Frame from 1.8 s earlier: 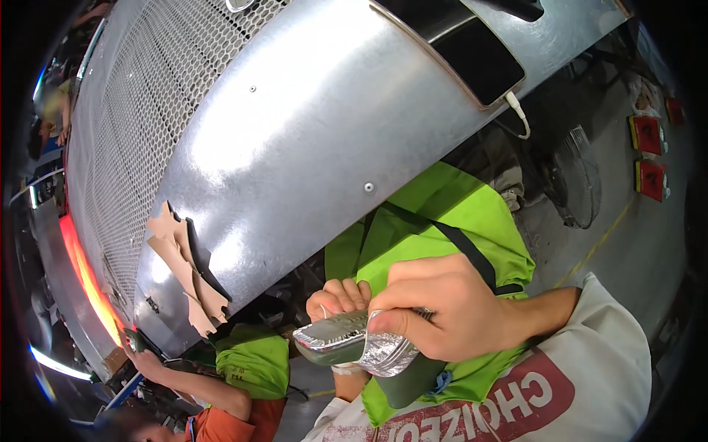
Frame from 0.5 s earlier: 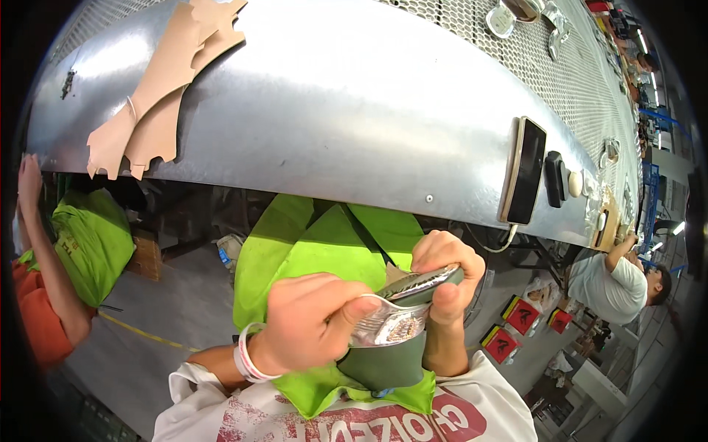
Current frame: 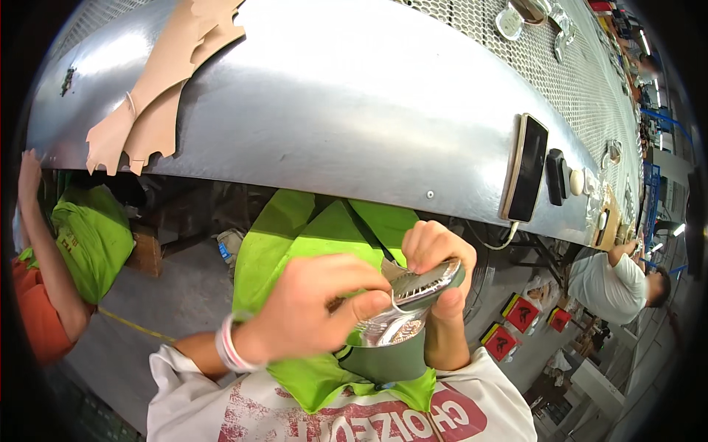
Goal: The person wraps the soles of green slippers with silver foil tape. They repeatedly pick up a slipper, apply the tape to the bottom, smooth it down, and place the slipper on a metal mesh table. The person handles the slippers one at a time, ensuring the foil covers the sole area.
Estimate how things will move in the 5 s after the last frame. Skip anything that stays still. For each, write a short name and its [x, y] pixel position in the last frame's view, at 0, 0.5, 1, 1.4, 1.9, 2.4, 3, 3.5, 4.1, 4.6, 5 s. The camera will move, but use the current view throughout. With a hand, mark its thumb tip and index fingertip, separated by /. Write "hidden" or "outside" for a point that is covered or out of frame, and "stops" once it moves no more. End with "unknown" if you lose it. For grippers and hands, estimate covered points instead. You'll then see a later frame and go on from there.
green shoe last: [393, 351] [388, 346] [396, 353] [407, 348] [317, 341] [302, 335] [319, 327] [354, 329] [353, 318] stops
silver sandal with strap: [404, 304] [401, 299] [415, 306] [412, 300] [307, 300] [294, 318] [333, 299] [358, 302] [356, 295] stops
left hand: [389, 312]/[379, 290] [347, 322]/[351, 313] [393, 321]/[379, 330] [371, 336]/[372, 300] [298, 343]/[324, 283] [284, 346]/[325, 277] [249, 267]/[309, 253] [303, 282]/[334, 251] [324, 300]/[330, 247] [340, 317]/[331, 245] [350, 330]/[331, 246]
right hand: [442, 303]/[418, 266] [467, 287]/[422, 261] [495, 291]/[455, 278] [416, 302]/[426, 254] [368, 314]/[376, 294] [337, 350]/[319, 292] [396, 330]/[376, 279] [394, 313]/[378, 259] [386, 325]/[371, 255] [376, 336]/[378, 255] [377, 338]/[379, 254]

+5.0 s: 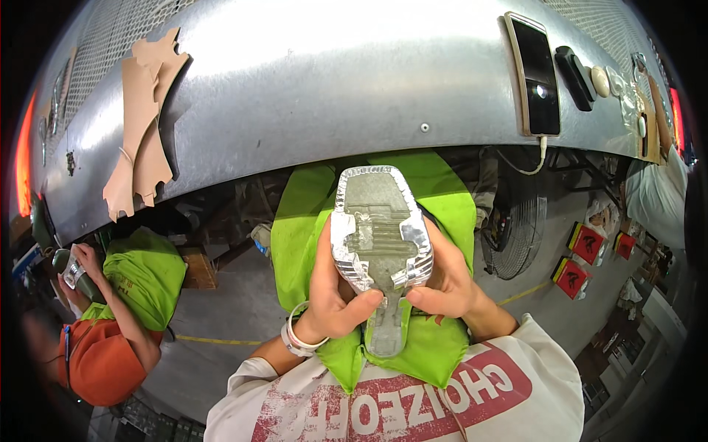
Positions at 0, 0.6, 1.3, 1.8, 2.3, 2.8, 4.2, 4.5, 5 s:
green shoe last: [384, 280] [387, 283] [372, 277] [326, 246] [309, 262] [350, 221] [249, 33] [252, 35] [243, 23]
silver sandal with strap: [383, 254] [386, 258] [369, 257] [317, 190] [291, 210] hidden outside stops
left hand: [377, 295]/[345, 212] [385, 323]/[353, 211] [362, 323]/[389, 258] [359, 268]/[334, 192] [338, 286]/[313, 205] [370, 280]/[344, 214] [269, 72]/[247, 39] [265, 74]/[245, 44] [262, 62]/[245, 36]
right hand: [406, 298]/[394, 208] [426, 267]/[404, 218] [414, 269]/[397, 206] [369, 284]/[400, 233] [355, 295]/[387, 240] unknown

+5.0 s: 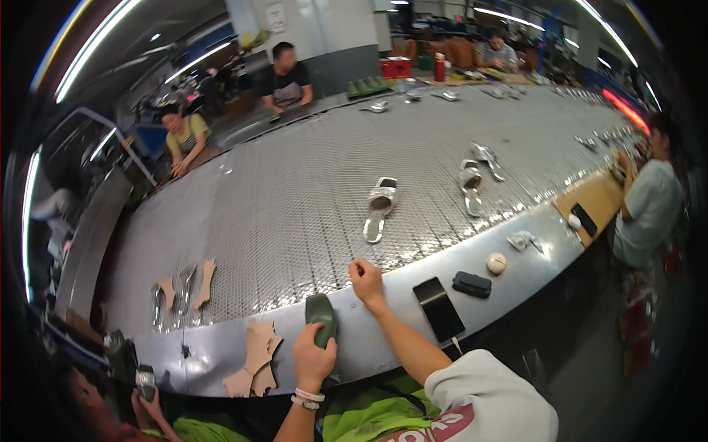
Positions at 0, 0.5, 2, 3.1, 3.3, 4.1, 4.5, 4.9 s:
green shoe last: [321, 323] [329, 318] [291, 341] stops
left hand: [331, 340]/[322, 327] [336, 327]/[328, 318] [299, 311]/[294, 293] [284, 318]/[283, 300] [284, 318]/[282, 301] [276, 321]/[276, 304] [273, 320]/[271, 310] [269, 322]/[268, 310]
right hand: [352, 264]/[353, 268] [353, 264]/[351, 271] [326, 303]/[325, 286] [313, 307]/[309, 292] [312, 308]/[308, 293] unknown

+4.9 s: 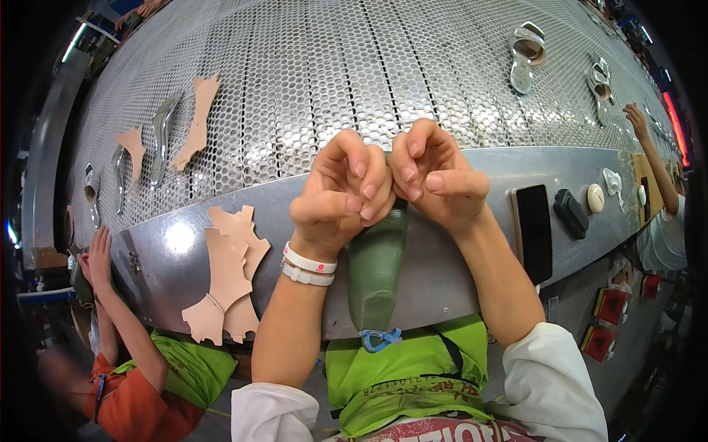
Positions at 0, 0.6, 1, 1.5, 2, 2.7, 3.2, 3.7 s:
silver-edged sandal insole: [163, 135] [163, 135] [163, 135] [163, 135] [163, 135] [163, 135] [252, 162] [514, 261]
silver strap with tan lining: [198, 123] [198, 123] [198, 123] [198, 123] [198, 123] [206, 117] [164, 111] [142, 224]
left hand: [353, 205]/[350, 169] [334, 212]/[330, 173] [321, 215]/[316, 174] [303, 218]/[299, 177] [287, 217]/[285, 181] [218, 127]/[195, 121] [185, 124]/[176, 126] [196, 274]/[185, 251]
right hand: [438, 183]/[418, 151] [416, 186]/[396, 154] [404, 188]/[382, 155] [384, 190]/[364, 157] [363, 190]/[346, 162] [366, 140]/[346, 129] [349, 134]/[328, 122] [462, 277]/[445, 215]

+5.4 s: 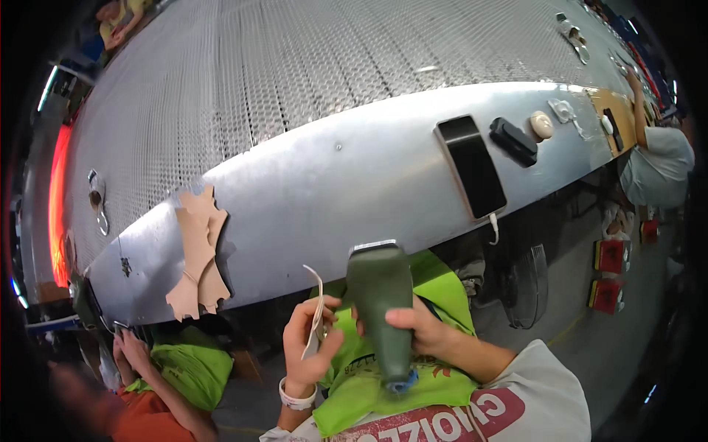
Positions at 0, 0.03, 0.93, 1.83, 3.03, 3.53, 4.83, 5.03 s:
green shoe last: [383, 304] [379, 312] [372, 313] [374, 364] [408, 354] [401, 366] [436, 363] [427, 365]
silver-edged sandal insole: [374, 248] [368, 258] [360, 266] [342, 301] [399, 292] [387, 311] [435, 326] [430, 323]
silver strap with tan lining: [315, 313] [312, 319] [373, 338] [371, 339] [382, 327] [363, 349] [406, 333] [400, 329]
left hand: [345, 337]/[332, 314] [346, 331]/[331, 314] [338, 347]/[326, 331] [323, 309]/[333, 312] [369, 314]/[366, 315] [370, 326]/[368, 332] [414, 337]/[415, 347] [403, 338]/[410, 338]
right hand: [387, 304]/[361, 294] [385, 313]/[358, 304] [410, 322]/[408, 309] [391, 300]/[385, 300] [408, 296]/[399, 277] [380, 313]/[390, 296] [464, 291]/[437, 288] [458, 302]/[436, 292]

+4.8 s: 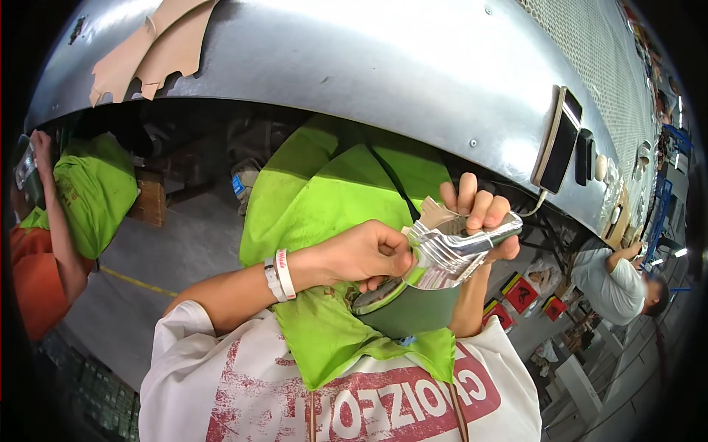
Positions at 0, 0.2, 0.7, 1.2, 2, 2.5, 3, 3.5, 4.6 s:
green shoe last: [415, 304] [414, 304] [360, 281] [362, 285] [349, 247] [382, 252] [384, 248] [387, 245] [391, 251]
silver-edged sandal insole: [437, 260] [443, 255] [365, 198] [375, 230] [370, 233] [393, 235] [395, 233] [397, 231] [403, 237]
silver strap with tan lining: [445, 260] [449, 255] [355, 228] [321, 246] [344, 248] [378, 267] [384, 244] [388, 235] [394, 245]
left hand: [413, 261]/[399, 272] [411, 258]/[406, 259] [346, 295]/[373, 215] [300, 308]/[359, 223] [277, 188]/[337, 174] [334, 213]/[359, 176] [360, 240]/[357, 177] [373, 256]/[360, 173] [370, 295]/[375, 181]
right hand: [516, 249]/[489, 225] [517, 258]/[494, 230] [430, 239]/[452, 169] [365, 262]/[379, 243] [434, 222]/[398, 186] [423, 247]/[401, 192] [410, 269]/[402, 194] [403, 273]/[414, 191] [423, 265]/[425, 199]

